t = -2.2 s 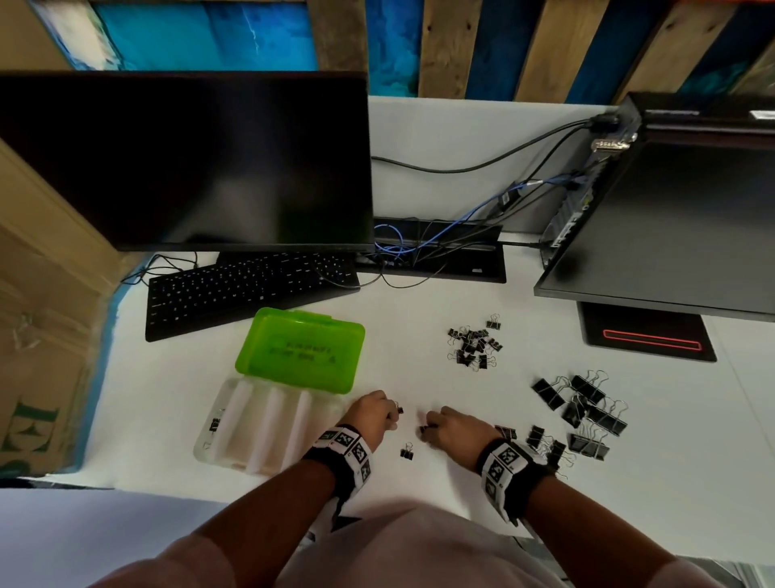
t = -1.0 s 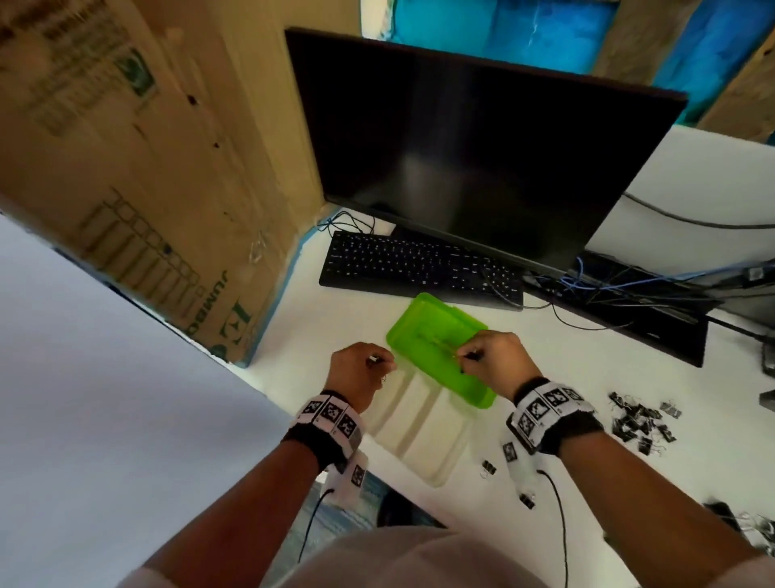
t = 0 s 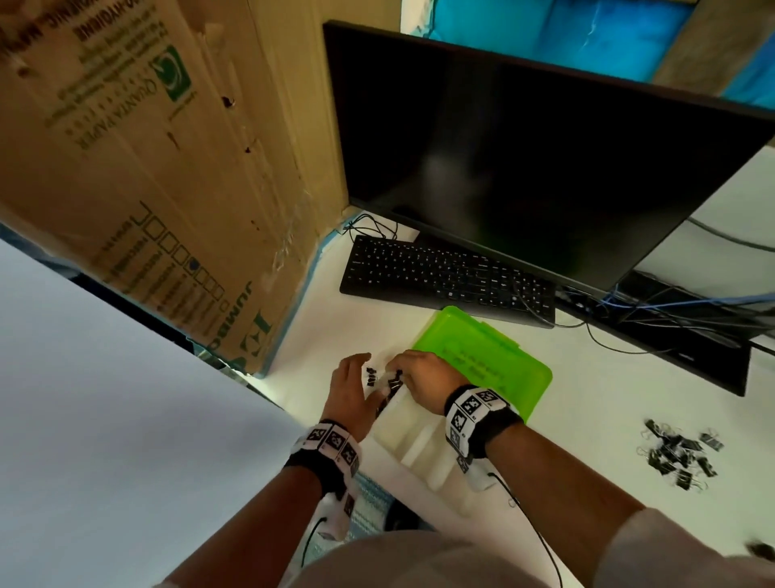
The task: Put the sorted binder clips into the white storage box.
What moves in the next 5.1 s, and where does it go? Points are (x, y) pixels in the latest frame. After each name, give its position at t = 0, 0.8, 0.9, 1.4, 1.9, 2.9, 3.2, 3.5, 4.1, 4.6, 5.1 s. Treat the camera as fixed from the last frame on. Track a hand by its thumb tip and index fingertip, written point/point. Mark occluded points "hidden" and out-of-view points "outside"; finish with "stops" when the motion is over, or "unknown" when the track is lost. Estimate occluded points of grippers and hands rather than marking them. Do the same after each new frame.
small black binder clip: (521, 499) (521, 499) (521, 499) (521, 499) (521, 499) (544, 518) (499, 419) (393, 394) hidden hidden hidden
small black binder clip: (561, 535) (561, 535) (561, 535) (558, 534) (550, 536) (564, 483) (568, 467) (461, 377) (396, 385) hidden hidden
left hand: (382, 388)/(369, 356) (372, 375)/(379, 377) (382, 377)/(389, 374) (378, 398)/(391, 378) (419, 405)/(421, 378) (528, 509)/(533, 508) (504, 425)/(503, 422) (387, 389)/(389, 389) (381, 408)/(394, 387) (400, 391)/(400, 396) (585, 471)/(587, 471)
right hand: (408, 376)/(388, 370) (553, 496)/(536, 491) (532, 516)/(521, 490) (551, 516)/(541, 510) (562, 537)/(553, 534) (581, 546)/(567, 534) (571, 477)/(555, 470) (456, 393)/(447, 382) (391, 375)/(387, 367) (468, 399)/(454, 395) (683, 509)/(665, 483)

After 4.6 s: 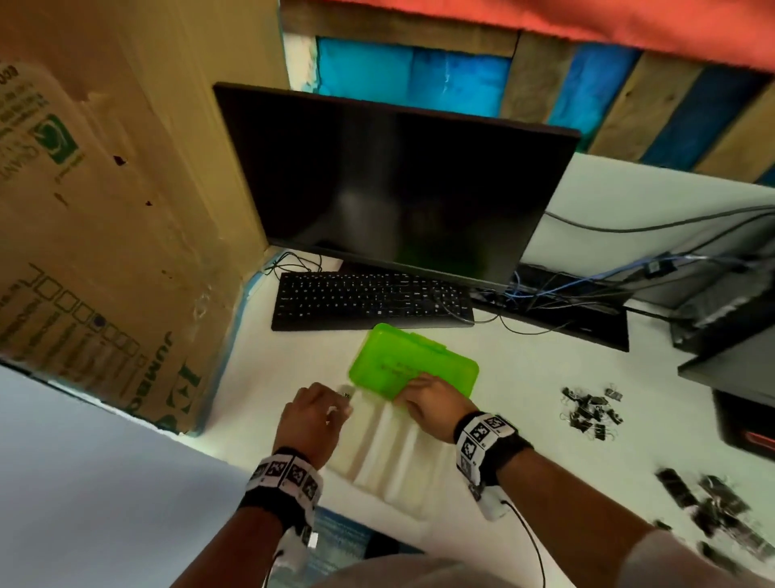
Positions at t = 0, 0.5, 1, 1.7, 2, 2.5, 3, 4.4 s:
bunch of small binder clips: (591, 411) (591, 411) (590, 413) (560, 436) (566, 449) (558, 465) (541, 463) (363, 427)
left hand: (345, 412)/(345, 416) (520, 444)/(522, 444) (548, 430)/(552, 379) (568, 449)/(559, 420) (568, 449)/(560, 434) (554, 469)/(554, 449) (525, 470)/(528, 465) (358, 443)/(357, 442)
right hand: (409, 404)/(397, 405) (602, 456)/(586, 439) (597, 444)/(601, 381) (576, 437)/(568, 415) (582, 455)/(574, 439) (580, 475)/(571, 451) (583, 478)/(575, 476) (375, 413)/(368, 405)

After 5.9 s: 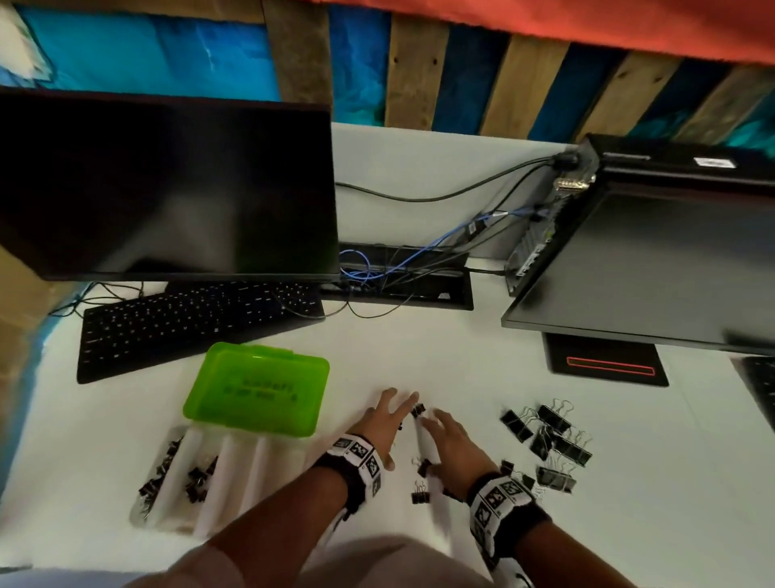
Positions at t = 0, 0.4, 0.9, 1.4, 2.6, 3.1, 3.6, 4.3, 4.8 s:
few black binder clips: hidden (397, 404) (373, 445) (376, 447) (354, 426) (366, 427) (340, 456) (334, 450) (348, 454)
few black binder clips: (424, 468) (423, 433) (413, 459) (410, 446) (426, 465) (394, 441) (368, 457) (396, 477) (406, 485)
left hand: (386, 468)/(416, 395) (390, 438)/(409, 416) (367, 474)/(394, 409) (368, 466)/(384, 431) (354, 435)/(358, 421) (366, 441)/(369, 433) (337, 454)/(345, 451) (326, 467)/(325, 451) (331, 451)/(335, 430)
right hand: (428, 464)/(422, 413) (423, 501)/(418, 432) (409, 473)/(406, 407) (414, 455)/(399, 421) (423, 463)/(415, 456) (395, 438)/(388, 433) (383, 444)/(368, 444) (411, 465)/(390, 472) (413, 473)/(397, 478)

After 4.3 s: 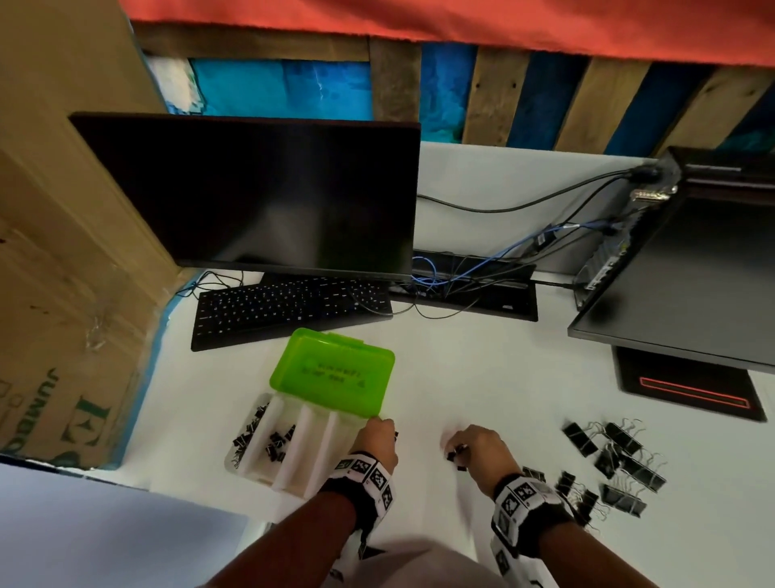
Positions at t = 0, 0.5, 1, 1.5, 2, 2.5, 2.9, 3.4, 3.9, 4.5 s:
few black binder clips: (395, 435) (408, 440) (423, 445) (303, 429) (269, 447) hidden hidden hidden hidden hidden
few black binder clips: (458, 455) (461, 463) (401, 435) (337, 406) (277, 413) hidden hidden hidden hidden hidden
bunch of medium binder clips: (574, 495) (574, 495) (574, 495) (574, 495) (574, 495) (574, 495) (574, 495) (561, 507) (549, 495) (497, 491)
left hand: (387, 449)/(386, 435) (392, 436)/(396, 418) (417, 444)/(427, 436) (308, 427)/(314, 415) (275, 452)/(281, 441) (305, 434)/(299, 425) (445, 462)/(456, 444) (527, 541)/(547, 457) (537, 516)/(535, 471) (496, 511)/(494, 456)
right hand: (468, 460)/(448, 461) (469, 467)/(454, 470) (464, 449)/(444, 453) (342, 410)/(332, 404) (283, 419)/(265, 422) (348, 419)/(327, 422) (555, 463)/(536, 454) (565, 550)/(590, 475) (533, 522)/(552, 463) (533, 521)/(541, 445)

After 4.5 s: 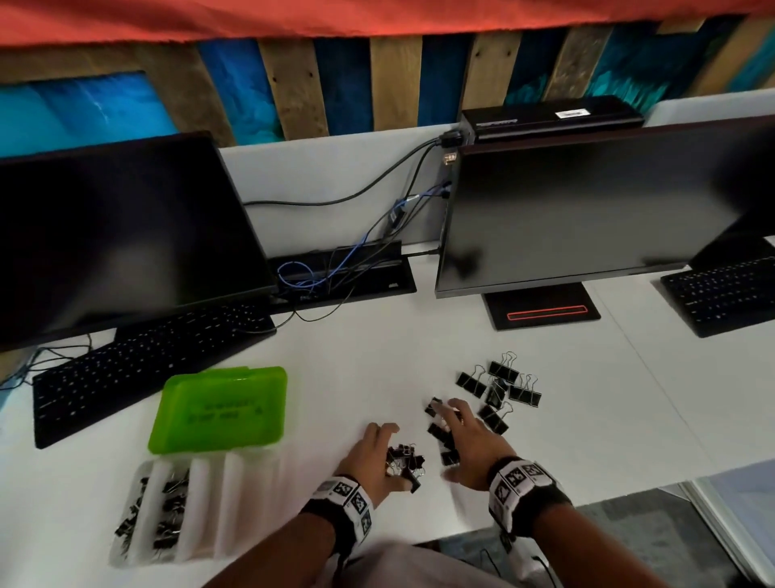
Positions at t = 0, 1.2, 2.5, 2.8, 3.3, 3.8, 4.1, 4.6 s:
bunch of medium binder clips: (406, 463) (313, 462) (193, 520) (203, 508) stops
medium black binder clip: hidden (333, 473) (333, 473) (333, 473) (333, 473) (349, 469) (322, 471) (360, 463)
medium black binder clip: hidden hidden hidden hidden (393, 430) (412, 438) (361, 441) (389, 480)
left hand: (412, 481)/(400, 431) (335, 461)/(328, 451) (210, 532)/(185, 495) (197, 527)/(209, 510) (348, 475)/(360, 459) (354, 457)/(366, 451) (341, 462)/(340, 422) (379, 492)/(386, 441)
right hand: (445, 476)/(436, 405) (360, 420)/(357, 425) (204, 468)/(189, 482) (265, 433)/(248, 445) (395, 444)/(380, 433) (410, 449)/(399, 439) (357, 457)/(346, 430) (453, 413)/(442, 395)

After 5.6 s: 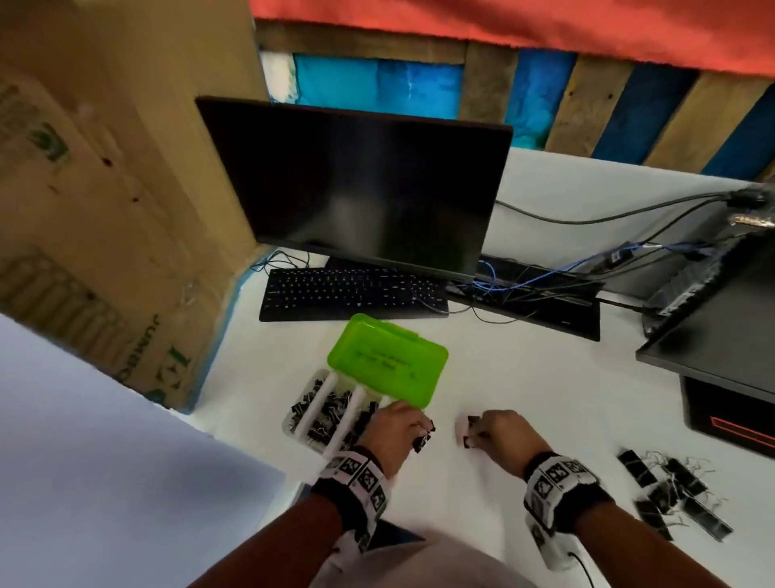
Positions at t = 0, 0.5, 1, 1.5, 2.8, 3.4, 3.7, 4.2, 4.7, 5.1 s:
medium black binder clip: (421, 439) (329, 453) hidden hidden hidden hidden hidden hidden hidden hidden
medium black binder clip: (471, 432) (362, 402) hidden hidden hidden hidden hidden hidden hidden hidden
bunch of large binder clips: (670, 493) (670, 493) (670, 493) (670, 493) (670, 493) (660, 491) (656, 490) (621, 470) (650, 490) (645, 494)
left hand: (418, 425)/(427, 426) (347, 444)/(356, 429) (342, 445)/(354, 433) (357, 466)/(352, 449) (344, 446)/(350, 434) (467, 424)/(482, 410) (545, 467)/(561, 442) (619, 455)/(628, 414) (622, 464)/(668, 459) (624, 473)/(641, 471)
right hand: (468, 438)/(467, 439) (375, 411)/(369, 420) (378, 404)/(350, 391) (382, 394)/(359, 388) (386, 401)/(347, 402) (618, 447)/(625, 424) (661, 528)/(694, 475) (641, 506)/(629, 483) (694, 504)/(668, 495) (699, 513)/(680, 501)

